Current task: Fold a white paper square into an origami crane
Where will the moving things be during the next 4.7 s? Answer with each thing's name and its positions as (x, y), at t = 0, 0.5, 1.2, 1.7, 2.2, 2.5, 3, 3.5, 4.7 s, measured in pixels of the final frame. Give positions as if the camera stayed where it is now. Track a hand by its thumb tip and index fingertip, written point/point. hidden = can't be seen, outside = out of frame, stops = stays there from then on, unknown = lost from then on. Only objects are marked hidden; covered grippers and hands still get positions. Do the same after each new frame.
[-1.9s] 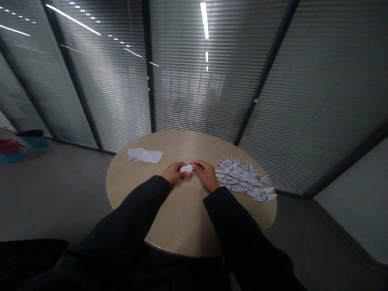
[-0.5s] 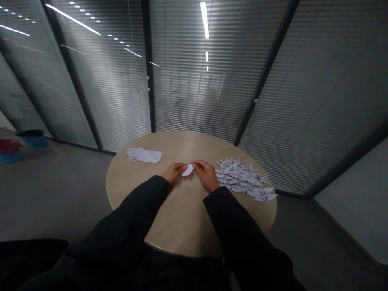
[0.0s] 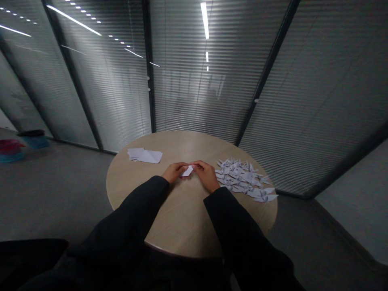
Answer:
left hand: (189, 167)/(191, 169) (190, 167)/(190, 172) (190, 167)/(187, 175) (190, 168)/(186, 177) (189, 169)/(186, 178) (188, 169)/(184, 179) (191, 171)/(187, 176) (189, 166)/(188, 172) (187, 166)/(186, 165)
right hand: (194, 165)/(190, 165) (193, 166)/(190, 166) (193, 166)/(190, 165) (193, 166)/(190, 165) (193, 166)/(189, 166) (192, 166)/(188, 166) (194, 165)/(190, 164) (192, 166)/(190, 165) (188, 172)/(187, 170)

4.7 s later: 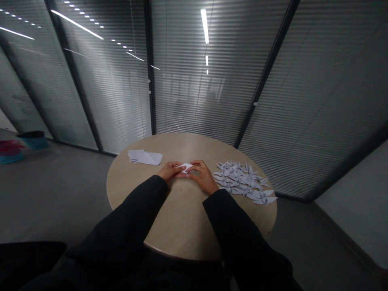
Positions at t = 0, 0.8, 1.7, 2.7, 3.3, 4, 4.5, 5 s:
left hand: (187, 168)/(185, 167) (188, 170)/(187, 168) (189, 169)/(188, 167) (191, 170)/(187, 167) (187, 170)/(187, 162) (187, 172)/(188, 159) (189, 171)/(187, 167) (189, 172)/(187, 167)
right hand: (187, 174)/(187, 171) (189, 171)/(188, 171) (192, 168)/(193, 169) (190, 169)/(195, 163) (192, 171)/(195, 162) (196, 170)/(196, 163) (194, 169)/(187, 163) (193, 169)/(187, 163)

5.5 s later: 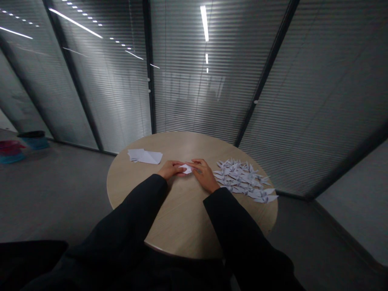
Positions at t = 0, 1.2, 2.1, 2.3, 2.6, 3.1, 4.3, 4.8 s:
right hand: (193, 168)/(186, 163) (194, 167)/(187, 166) (191, 168)/(191, 169) (192, 167)/(191, 169) (193, 167)/(192, 168) (193, 166)/(191, 169) (193, 166)/(192, 169) (193, 166)/(192, 162)

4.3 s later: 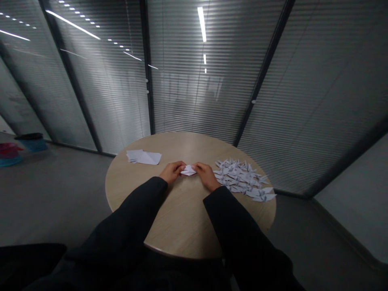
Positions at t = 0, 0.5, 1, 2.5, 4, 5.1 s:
left hand: (186, 167)/(186, 172) (188, 168)/(186, 165) (188, 168)/(186, 164) (189, 167)/(188, 164) (186, 166)/(186, 166) (187, 166)/(185, 168)

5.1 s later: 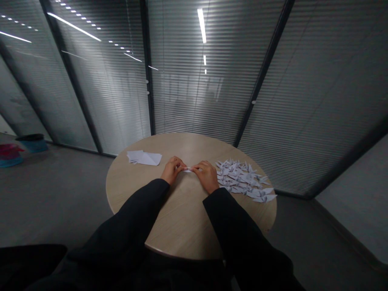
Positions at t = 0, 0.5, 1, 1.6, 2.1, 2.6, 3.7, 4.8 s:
left hand: (187, 167)/(185, 169) (191, 176)/(196, 166) (188, 170)/(192, 169) (187, 167)/(190, 164) (188, 170)/(188, 168) (190, 170)/(189, 169) (191, 172)/(190, 173) (188, 167)/(189, 169)

